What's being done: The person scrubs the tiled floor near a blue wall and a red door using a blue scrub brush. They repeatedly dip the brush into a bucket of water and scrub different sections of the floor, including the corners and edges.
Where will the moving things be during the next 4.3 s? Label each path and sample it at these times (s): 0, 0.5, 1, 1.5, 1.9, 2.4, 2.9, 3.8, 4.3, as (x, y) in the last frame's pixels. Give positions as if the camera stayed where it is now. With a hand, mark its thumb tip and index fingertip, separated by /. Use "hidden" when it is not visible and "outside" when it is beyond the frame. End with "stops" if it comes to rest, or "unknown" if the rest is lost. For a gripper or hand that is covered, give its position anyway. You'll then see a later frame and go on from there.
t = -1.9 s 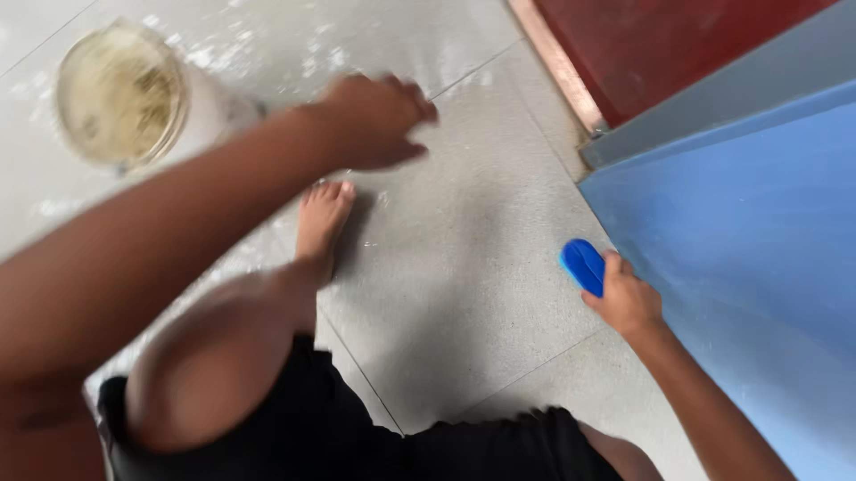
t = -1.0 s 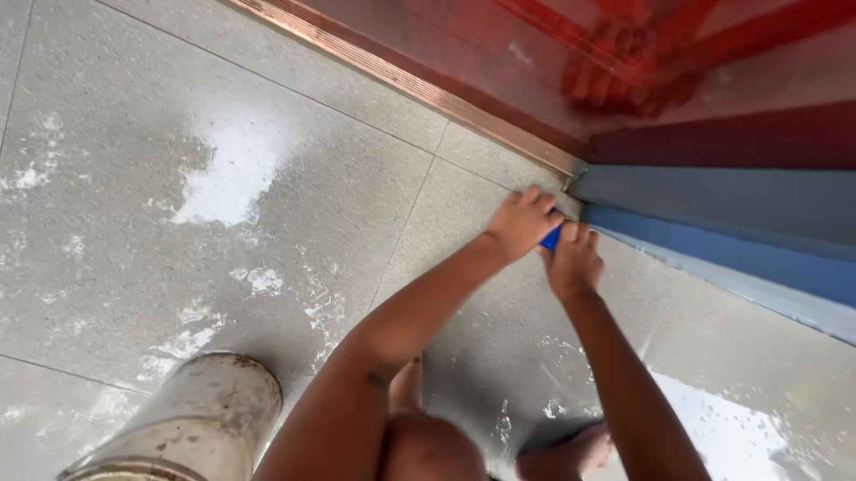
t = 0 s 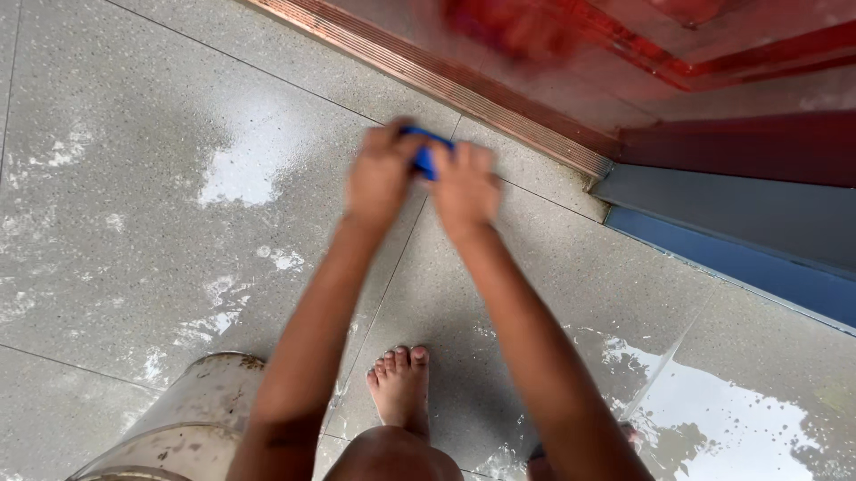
blue scrub brush: (425, 152) (577, 238) (478, 173) (389, 146) (563, 277) (341, 195) (528, 312) (494, 308) (456, 290)
left hand: (417, 169)/(427, 142) (550, 222)/(577, 211) (474, 167)/(479, 156) (381, 164)/(392, 134) (551, 276)/(570, 260) (322, 205)/(333, 169) (518, 303)/(532, 297) (488, 296)/(484, 300) (437, 276)/(441, 277)
right hand: (426, 184)/(434, 148) (563, 255)/(592, 228) (477, 199)/(485, 166) (392, 178)/(402, 139) (551, 293)/(579, 265) (348, 226)/(345, 187) (523, 328)/(540, 300) (488, 330)/(500, 306) (452, 313)/(461, 293)

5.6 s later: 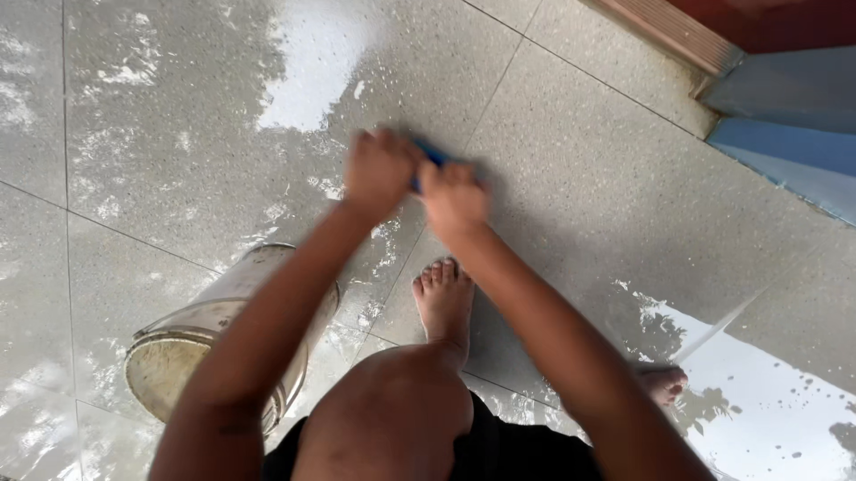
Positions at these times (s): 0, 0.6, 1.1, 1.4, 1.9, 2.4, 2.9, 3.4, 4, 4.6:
blue scrub brush: (423, 167) (518, 244) (467, 217) (480, 230) (446, 216) (394, 192) (551, 268) (403, 135) (490, 193) (588, 237)
left hand: (401, 162)/(408, 159) (514, 238)/(515, 239) (456, 209)/(455, 218) (475, 232)/(476, 232) (436, 211)/(438, 215) (377, 202)/(378, 201) (542, 266)/(546, 264) (397, 155)/(392, 139) (492, 182)/(487, 179) (578, 224)/(589, 220)
right hand: (421, 187)/(434, 177) (516, 259)/(530, 257) (465, 243)/(473, 218) (481, 254)/(495, 244) (446, 241)/(458, 233) (399, 219)/(402, 212) (543, 287)/(564, 280) (400, 166)/(416, 138) (486, 218)/(506, 200) (575, 252)/(603, 238)

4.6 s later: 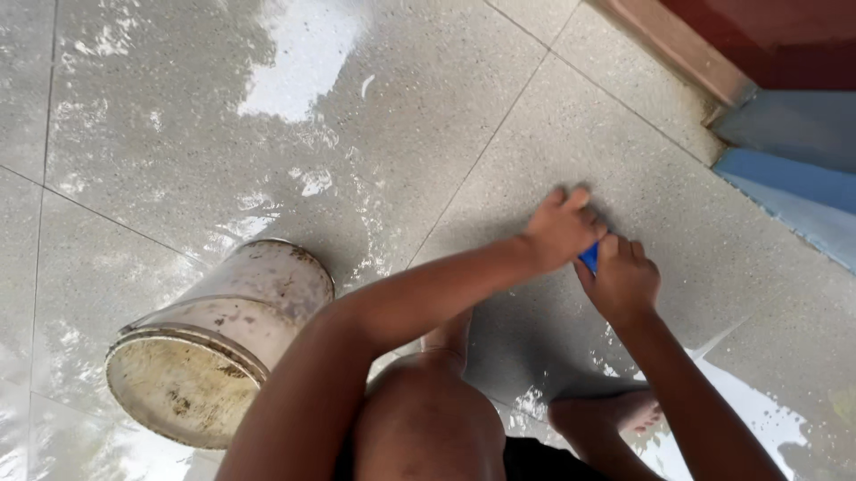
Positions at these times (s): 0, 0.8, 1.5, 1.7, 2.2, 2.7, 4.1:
blue scrub brush: (591, 250) (598, 238) (567, 159) (625, 207) (507, 61) (599, 71) (654, 133)
left hand: (582, 236)/(593, 233) (589, 230)/(599, 225) (577, 131)/(572, 136) (621, 189)/(629, 187) (498, 76)/(504, 50) (587, 64)/(596, 61) (634, 161)/(664, 100)
right hand: (576, 264)/(606, 251) (584, 245)/(618, 221) (550, 175)/(581, 144) (606, 223)/(648, 199) (502, 94)/(527, 58) (585, 99)/(621, 69) (627, 166)/(675, 127)

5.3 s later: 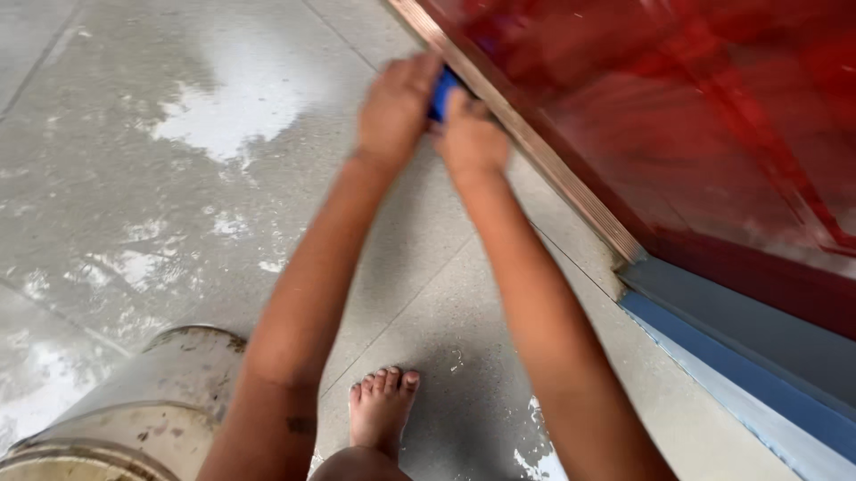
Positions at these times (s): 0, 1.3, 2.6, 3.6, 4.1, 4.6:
blue scrub brush: (441, 96) (575, 265) (458, 204) (428, 261) (500, 284) (591, 314)
left hand: (429, 92)/(438, 54) (568, 256)/(601, 237) (464, 233)/(454, 193) (417, 283)/(436, 245) (498, 278)/(507, 269) (595, 302)/(600, 297)
right hand: (430, 137)/(459, 105) (557, 281)/(592, 262) (451, 235)/(478, 210) (426, 279)/(440, 258) (487, 299)/(506, 277) (575, 322)/(609, 314)

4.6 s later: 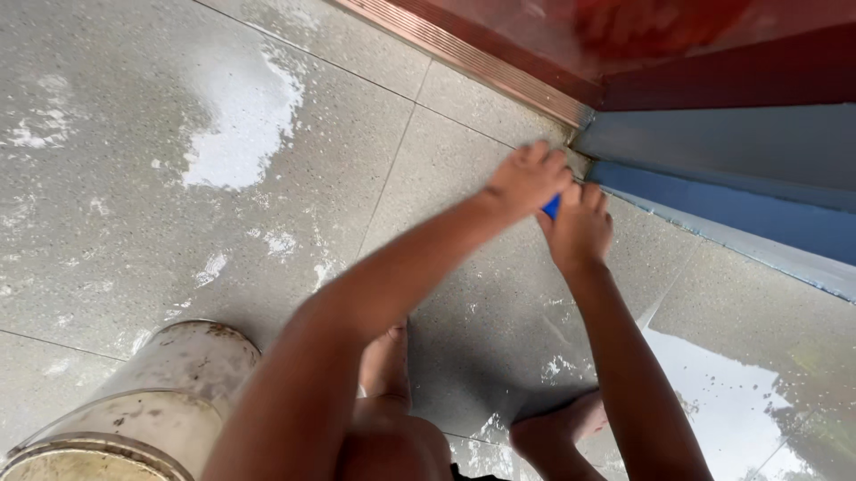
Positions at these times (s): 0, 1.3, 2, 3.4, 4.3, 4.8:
blue scrub brush: (552, 203) (426, 175) (415, 175) (383, 221) (406, 262) (636, 335)
left hand: (555, 189)/(557, 182) (422, 194)/(422, 156) (411, 202)/(410, 157) (387, 237)/(395, 203) (396, 272)/(412, 238) (636, 317)/(632, 313)
right hand: (538, 218)/(570, 197) (424, 197)/(439, 165) (411, 200)/(426, 166) (385, 239)/(395, 217) (422, 260)/(424, 266) (620, 345)/(645, 330)

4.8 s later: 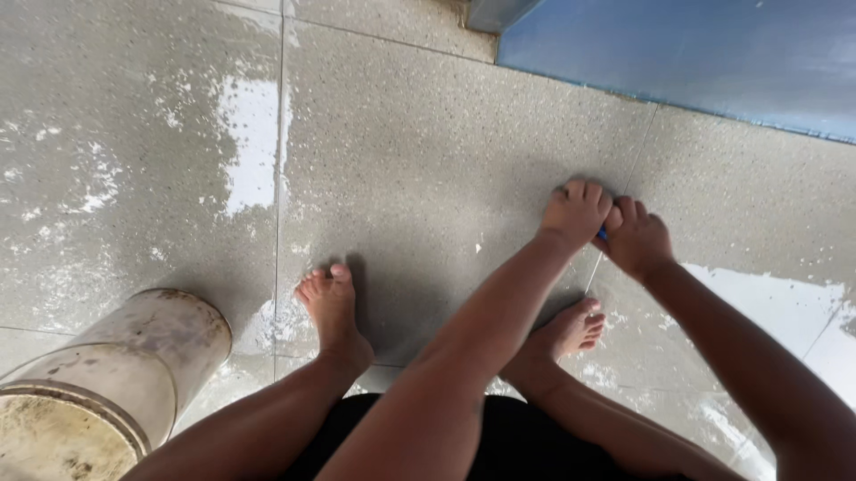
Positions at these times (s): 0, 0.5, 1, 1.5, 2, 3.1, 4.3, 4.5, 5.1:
blue scrub brush: (605, 226) (388, 215) (560, 237) (580, 249) (440, 237) (452, 188) (565, 227) (430, 195) (426, 215)
left hand: (602, 205)/(597, 202) (391, 227)/(396, 189) (557, 226)/(555, 222) (568, 248)/(567, 249) (439, 255)/(450, 213) (443, 203)/(460, 164) (566, 212)/(567, 202) (417, 169)/(427, 180) (429, 190)/(426, 188)
right hand: (589, 241)/(613, 218) (399, 222)/(397, 200) (558, 256)/(561, 225) (581, 260)/(582, 240) (444, 248)/(447, 226) (466, 201)/(464, 181) (554, 245)/(576, 213) (432, 218)/(435, 180) (413, 234)/(423, 200)

